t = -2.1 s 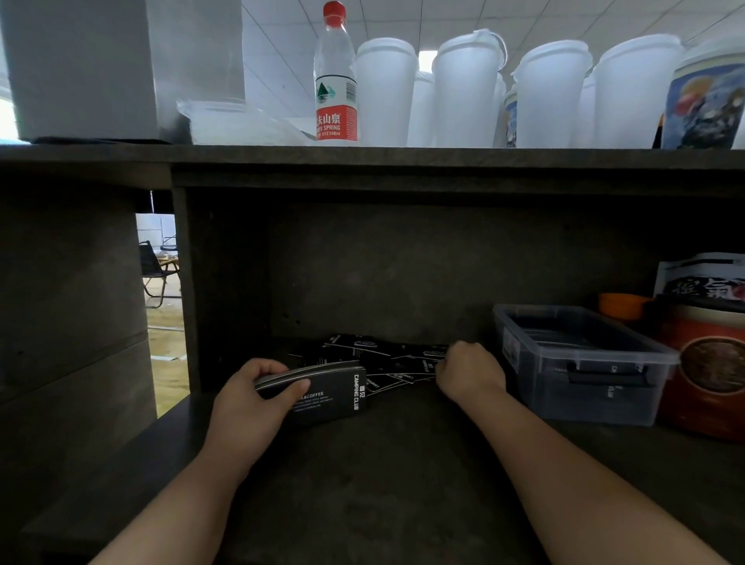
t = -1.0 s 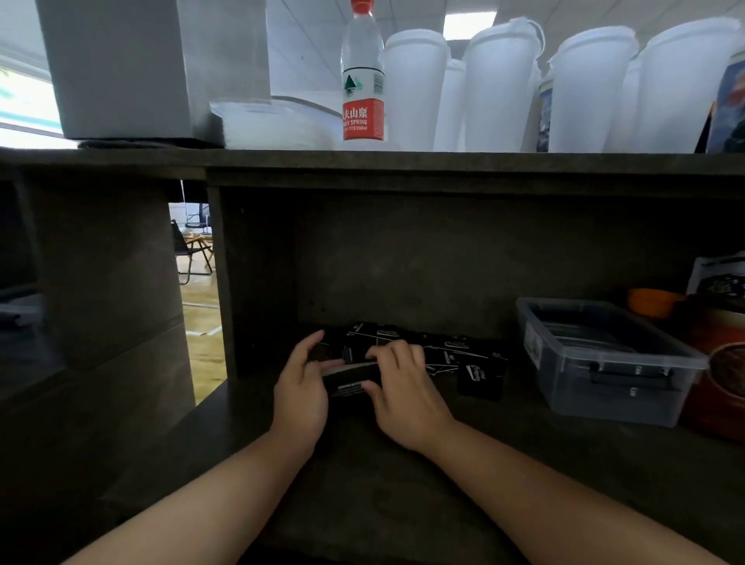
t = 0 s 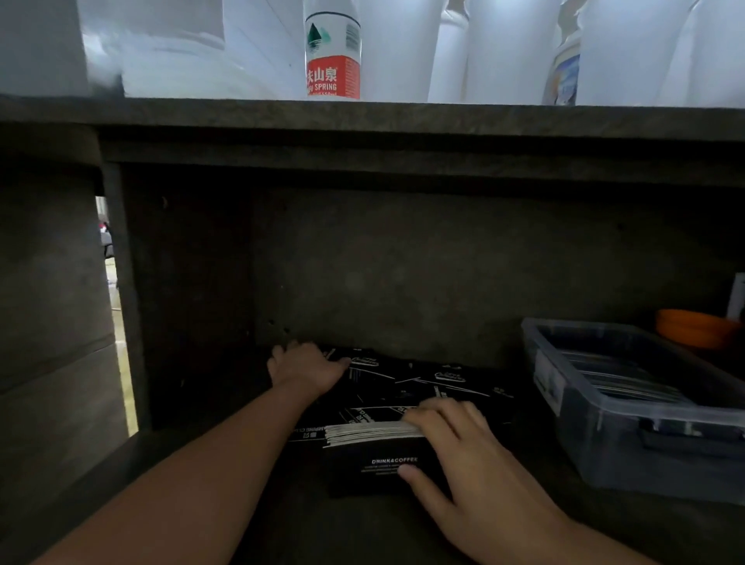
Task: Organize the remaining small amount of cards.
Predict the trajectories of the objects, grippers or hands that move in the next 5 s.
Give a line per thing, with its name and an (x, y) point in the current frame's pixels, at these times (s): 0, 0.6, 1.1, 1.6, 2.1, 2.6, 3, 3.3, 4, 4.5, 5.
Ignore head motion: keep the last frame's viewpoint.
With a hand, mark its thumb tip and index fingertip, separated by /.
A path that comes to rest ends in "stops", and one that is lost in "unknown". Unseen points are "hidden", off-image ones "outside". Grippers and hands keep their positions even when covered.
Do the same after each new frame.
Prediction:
stack of black Drink & Coffee cards: (378, 459) (389, 443) stops
left hand: (351, 357)/(314, 352) (331, 386)/(332, 379) (352, 396)/(351, 349) (328, 366)/(342, 359) (289, 338)/(295, 340) (346, 403)/(360, 404) (328, 419)/(301, 364) (293, 374)/(283, 340) (336, 406)/(350, 392) (329, 384)/(355, 361) (334, 388)/(317, 370)
right hand: (391, 465)/(384, 402) (404, 455)/(404, 412) (414, 447)/(405, 405) (409, 444)/(402, 389) (409, 445)/(402, 388) (410, 446)/(408, 374) (410, 446)/(405, 386) (410, 448)/(405, 387) (409, 449)/(425, 356) (410, 447)/(407, 384) (409, 449)/(406, 384)

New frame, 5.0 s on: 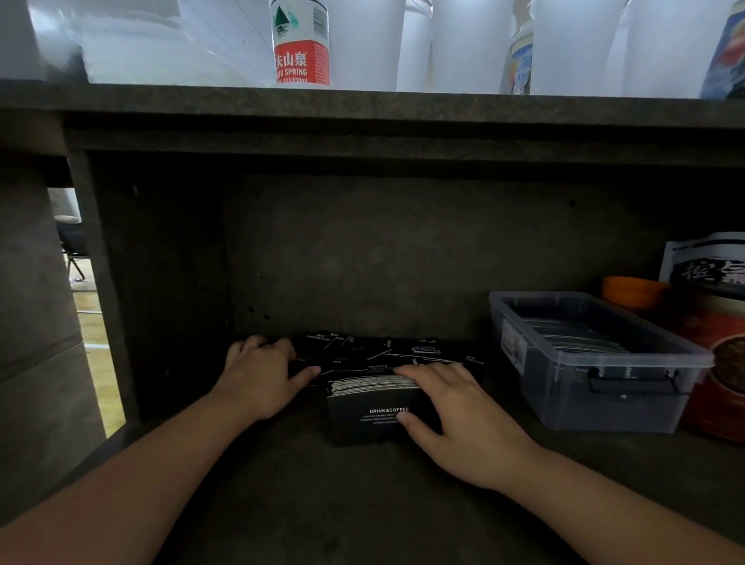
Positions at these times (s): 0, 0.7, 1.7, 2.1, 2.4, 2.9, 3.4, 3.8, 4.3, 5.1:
left hand: (319, 366)/(300, 352) (310, 367)/(271, 369) (326, 305)/(356, 334) (324, 388)/(252, 358) (285, 337)/(291, 327) (323, 313)/(362, 327) (309, 367)/(285, 348) (319, 378)/(327, 335) (333, 370)/(353, 372) (293, 371)/(282, 353)
right hand: (394, 412)/(388, 355) (394, 413)/(388, 357) (394, 407)/(395, 349) (395, 408)/(394, 349) (395, 409)/(396, 348) (395, 411)/(394, 348) (395, 412)/(392, 352) (394, 411)/(391, 353) (394, 413)/(395, 339) (393, 411)/(390, 355)

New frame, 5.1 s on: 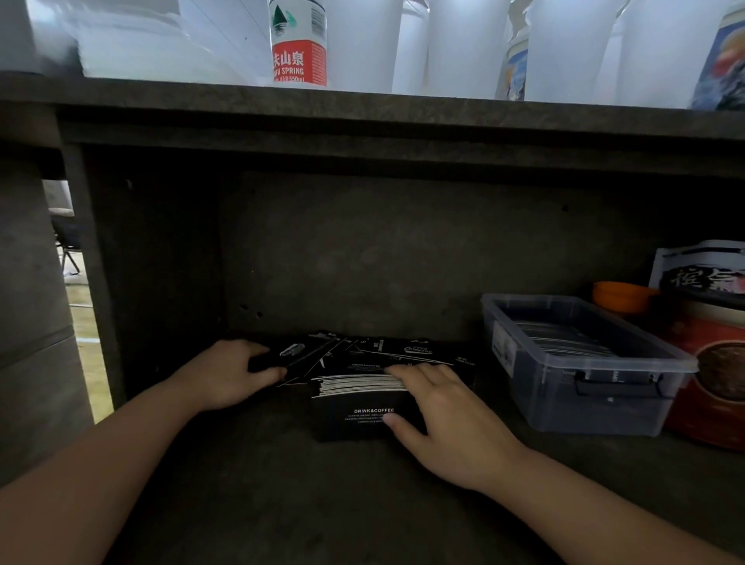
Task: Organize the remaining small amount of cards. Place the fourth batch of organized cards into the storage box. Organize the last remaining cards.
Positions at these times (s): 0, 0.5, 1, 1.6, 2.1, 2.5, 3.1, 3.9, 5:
stack of black Drink & Coffee cards: (365, 409) (368, 408) (382, 402) (409, 344) (562, 331) (573, 360) (569, 361) hidden hidden
left hand: (283, 369)/(273, 351) (312, 341)/(312, 351) (323, 331)/(364, 338) (288, 328)/(309, 333) (295, 332)/(315, 336) (299, 334)/(317, 335) (288, 335)/(299, 336) (257, 323)/(275, 322) (309, 325)/(326, 326)
right hand: (379, 410)/(379, 354) (380, 413)/(417, 316) (385, 392)/(394, 350) (437, 346)/(418, 325) (575, 319)/(563, 317) (574, 358)/(557, 356) (516, 281)/(509, 266) (403, 342)/(421, 318) (420, 372)/(421, 341)

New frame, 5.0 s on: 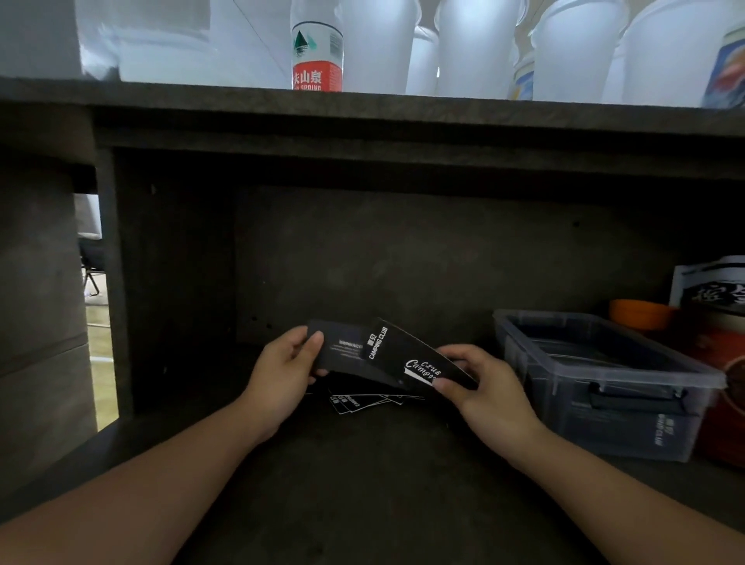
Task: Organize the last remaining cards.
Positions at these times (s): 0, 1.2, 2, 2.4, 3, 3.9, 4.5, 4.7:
stack of black Camping Club cards: (417, 361) (385, 411) (382, 410) (382, 410) (381, 413) (341, 366) (374, 396) (378, 399)
left hand: (318, 331)/(335, 332) (297, 358)/(308, 333) (336, 353)/(352, 380) (333, 375)/(326, 366) (322, 357)/(327, 356) (325, 376)/(336, 359) (364, 405)/(368, 351) (364, 399)/(363, 396)
right hand: (431, 381)/(432, 349) (410, 399)/(406, 361) (412, 406)/(401, 382) (405, 400)/(405, 407) (404, 408)/(411, 336) (449, 412)/(465, 367) (423, 367)/(400, 363) (440, 359)/(429, 349)

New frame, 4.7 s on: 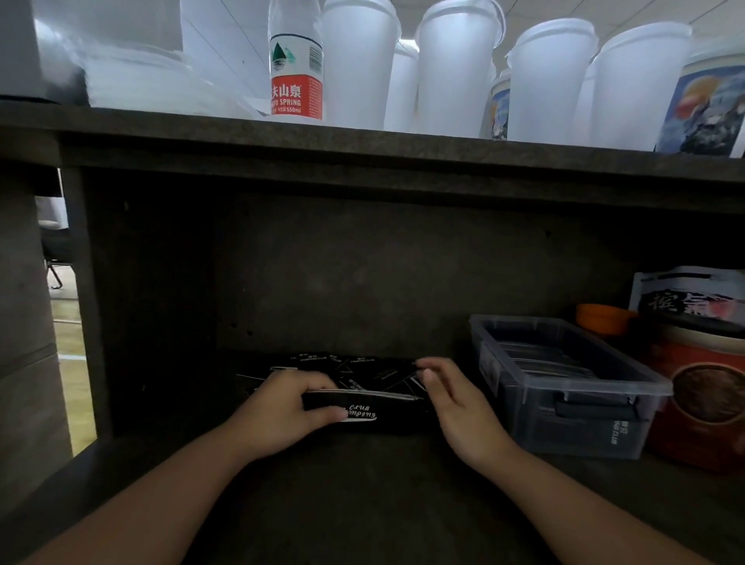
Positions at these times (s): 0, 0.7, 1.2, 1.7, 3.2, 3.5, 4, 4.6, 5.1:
single black card with white logo: hidden (431, 393) (437, 332) (388, 367) hidden hidden hidden hidden hidden
single black card with white logo: hidden hidden hidden hidden hidden hidden (435, 404) (438, 403) (437, 361)
left hand: (347, 411)/(346, 408) (341, 411)/(335, 408) (343, 411)/(339, 408) (346, 427)/(325, 321) (345, 425)/(329, 333) (347, 424)/(338, 413) (348, 424)/(338, 415) (346, 424)/(339, 412) (347, 428)/(342, 348)
right hand: (420, 371)/(409, 360) (418, 408)/(442, 386) (459, 370)/(452, 324) (435, 370)/(419, 359) (411, 383)/(389, 383) (418, 403)/(427, 378) (422, 413)/(436, 391) (437, 428)/(448, 404) (468, 384)/(456, 341)

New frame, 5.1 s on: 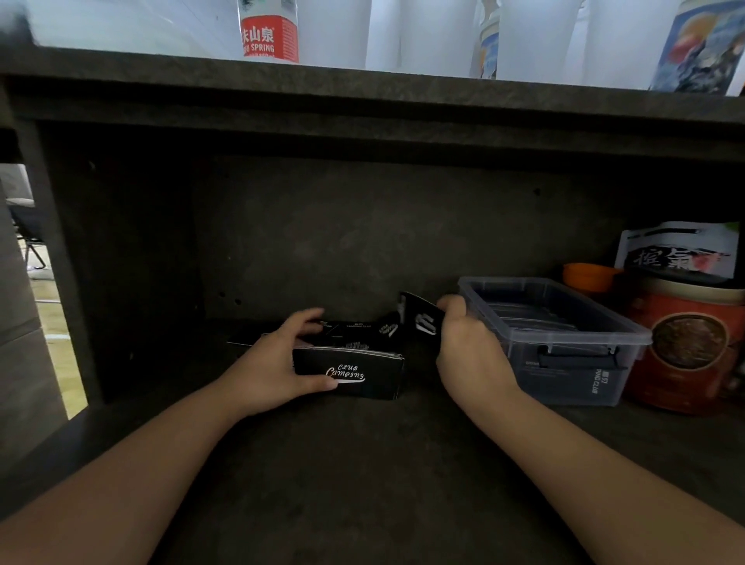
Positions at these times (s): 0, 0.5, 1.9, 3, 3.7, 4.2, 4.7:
stack of black Camping Club cards: (348, 373) (356, 362) (356, 381) (363, 398) (382, 370) (365, 379) (370, 377)
left hand: (336, 386)/(329, 311) (334, 320)/(314, 286) (296, 298)/(345, 313) (352, 371)/(344, 361) (316, 335)/(336, 337) (296, 337)/(262, 323) (297, 351)/(281, 335)
right hand: (454, 342)/(442, 301) (388, 357)/(376, 343) (375, 382)/(375, 372) (379, 394)/(384, 384) (397, 370)/(404, 346) (386, 366)/(385, 367) (390, 370)/(378, 353)

